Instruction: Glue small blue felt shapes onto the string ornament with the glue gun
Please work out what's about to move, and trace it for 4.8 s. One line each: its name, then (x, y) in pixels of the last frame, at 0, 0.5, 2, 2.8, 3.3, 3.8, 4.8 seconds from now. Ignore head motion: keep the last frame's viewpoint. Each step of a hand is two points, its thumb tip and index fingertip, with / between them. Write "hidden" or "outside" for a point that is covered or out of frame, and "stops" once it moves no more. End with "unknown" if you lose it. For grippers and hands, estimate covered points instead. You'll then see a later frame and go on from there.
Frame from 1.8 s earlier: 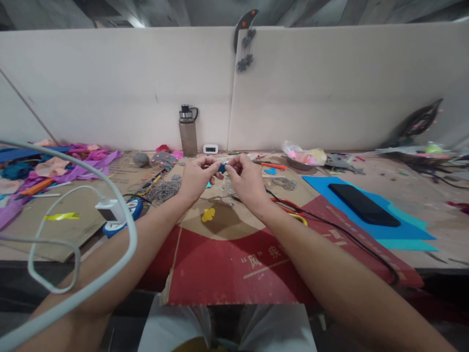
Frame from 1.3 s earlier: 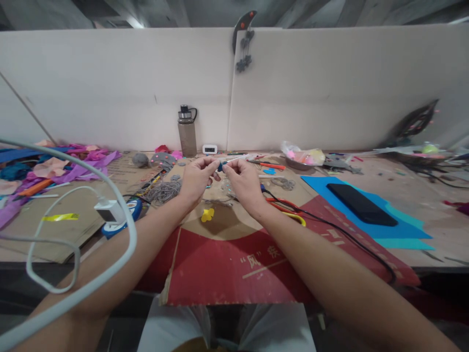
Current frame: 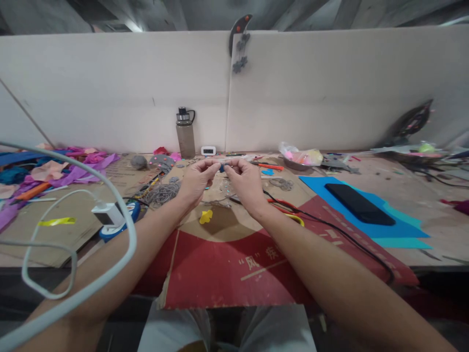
string ornament with blue felt shapes: (222, 168) (222, 170) (227, 170) (227, 168) (227, 169) (233, 161) (227, 168)
left hand: (221, 164)/(220, 168) (221, 164)/(219, 169) (204, 161)/(201, 175) (206, 166)/(209, 166) (196, 155)/(191, 168) (210, 161)/(201, 173) (218, 166)/(215, 167)
right hand: (225, 166)/(224, 168) (224, 167)/(223, 170) (229, 168)/(239, 173) (228, 164)/(240, 171) (228, 166)/(239, 171) (236, 159)/(243, 165) (229, 165)/(232, 171)

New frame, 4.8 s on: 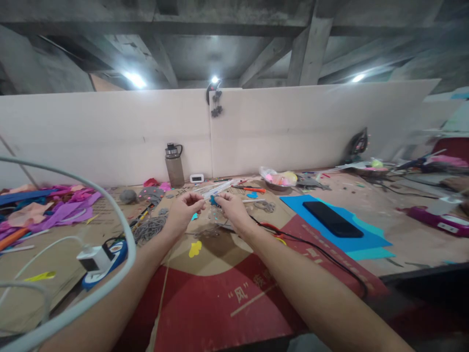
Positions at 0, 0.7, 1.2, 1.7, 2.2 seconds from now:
left hand: (205, 199)/(203, 200) (201, 204)/(197, 210) (199, 205)/(197, 206) (208, 203)/(210, 204) (205, 201)/(205, 203)
right hand: (215, 197)/(219, 202) (212, 204)/(211, 204) (212, 200)/(213, 203) (211, 201)/(213, 205) (207, 204)/(208, 204)

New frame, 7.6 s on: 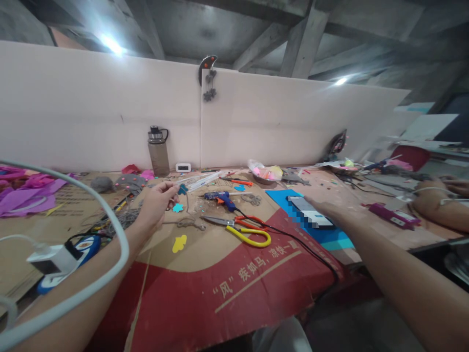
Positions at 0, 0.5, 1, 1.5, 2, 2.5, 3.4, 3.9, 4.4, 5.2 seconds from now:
string ornament with blue felt shapes: (182, 190) (182, 190) (182, 191) (184, 191) (192, 196) (193, 197) (125, 172) (168, 180) stops
blue hot glue gun: (222, 199) (222, 199) (222, 199) (222, 199) (222, 199) (222, 199) (222, 199) (222, 199) (218, 197) (200, 179)
left hand: (181, 186)/(179, 190) (181, 186)/(179, 189) (180, 187)/(180, 190) (181, 187)/(180, 190) (189, 191)/(188, 194) (192, 193)/(191, 193) (125, 173)/(123, 172) (164, 179)/(163, 179) (169, 180)/(169, 180) (168, 180)/(167, 181)

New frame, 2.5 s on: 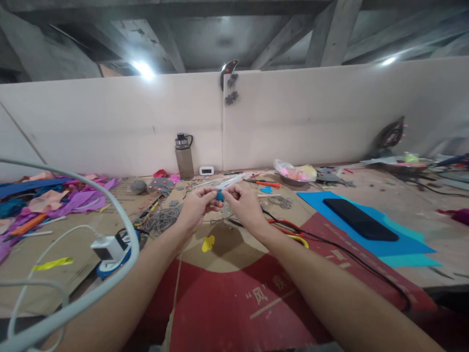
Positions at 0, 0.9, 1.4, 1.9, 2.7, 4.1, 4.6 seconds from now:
string ornament with blue felt shapes: (220, 196) (158, 173) (196, 180) (200, 183) stops
blue hot glue gun: (249, 200) (249, 200) (249, 200) (244, 197) (229, 177) (225, 181) (224, 182)
left hand: (220, 192)/(218, 192) (159, 174)/(157, 173) (193, 179)/(191, 179) (197, 180)/(196, 180) stops
right hand: (223, 192)/(224, 197) (230, 206)/(230, 211) (246, 189)/(251, 198) (249, 203)/(250, 203) (229, 191)/(226, 183) (228, 194)/(225, 187) (227, 195)/(224, 184)

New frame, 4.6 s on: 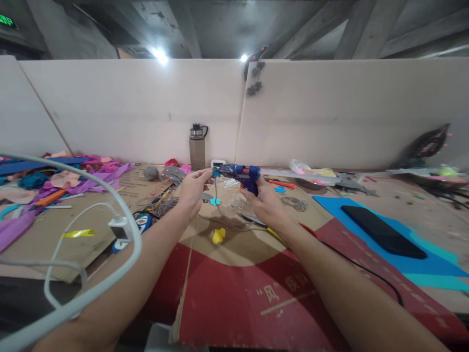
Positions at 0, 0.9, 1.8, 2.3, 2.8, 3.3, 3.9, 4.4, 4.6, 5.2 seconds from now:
string ornament with blue felt shapes: (215, 173) (215, 173) (211, 172) (215, 173) (210, 172) (215, 173) (222, 176) (229, 180) (232, 184) (234, 187)
blue hot glue gun: (243, 174) (244, 174) (251, 170) (247, 173) (240, 180) (255, 187) hidden hidden hidden hidden
left hand: (214, 169)/(213, 171) (214, 169)/(213, 171) (209, 170)/(207, 171) (214, 171)/(212, 173) (209, 169)/(207, 171) (213, 171)/(212, 172) (220, 174)/(220, 174) (226, 177)/(225, 179) (231, 180)/(229, 184) (233, 182)/(232, 186)
right hand: (243, 188)/(240, 177) (245, 188)/(242, 178) (247, 185)/(246, 181) (243, 188)/(242, 182) (245, 191)/(239, 177) (256, 195)/(257, 196) (240, 187)/(243, 185) (235, 187)/(238, 185) (239, 186)/(242, 187) (240, 185)/(244, 185)

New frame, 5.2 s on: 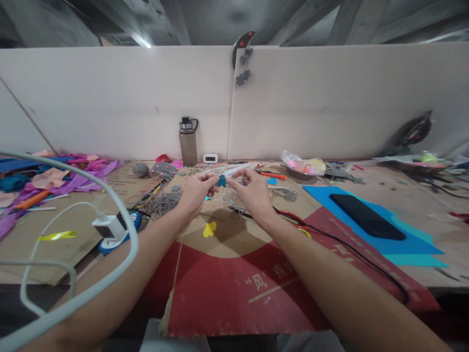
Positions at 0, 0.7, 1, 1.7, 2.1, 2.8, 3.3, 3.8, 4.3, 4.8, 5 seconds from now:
string ornament with blue felt shapes: (222, 181) (222, 181) (222, 181) (226, 183) (227, 184) (226, 187) (225, 187) (221, 187) (222, 187) (212, 177) (195, 167)
left hand: (221, 176)/(221, 180) (221, 176)/(220, 179) (221, 176)/(221, 180) (225, 179)/(225, 181) (227, 182)/(226, 183) (228, 185)/(226, 187) (228, 186)/(226, 186) (222, 184)/(219, 189) (223, 186)/(222, 188) (214, 175)/(211, 180) (195, 163)/(189, 168)
right hand: (229, 179)/(233, 179) (229, 178)/(229, 184) (229, 177)/(230, 182) (231, 179)/(230, 182) (231, 181)/(229, 184) (229, 184)/(230, 186) (228, 184)/(229, 187) (221, 191)/(225, 179) (225, 187)/(225, 190) (225, 185)/(224, 182) (224, 186)/(224, 188)

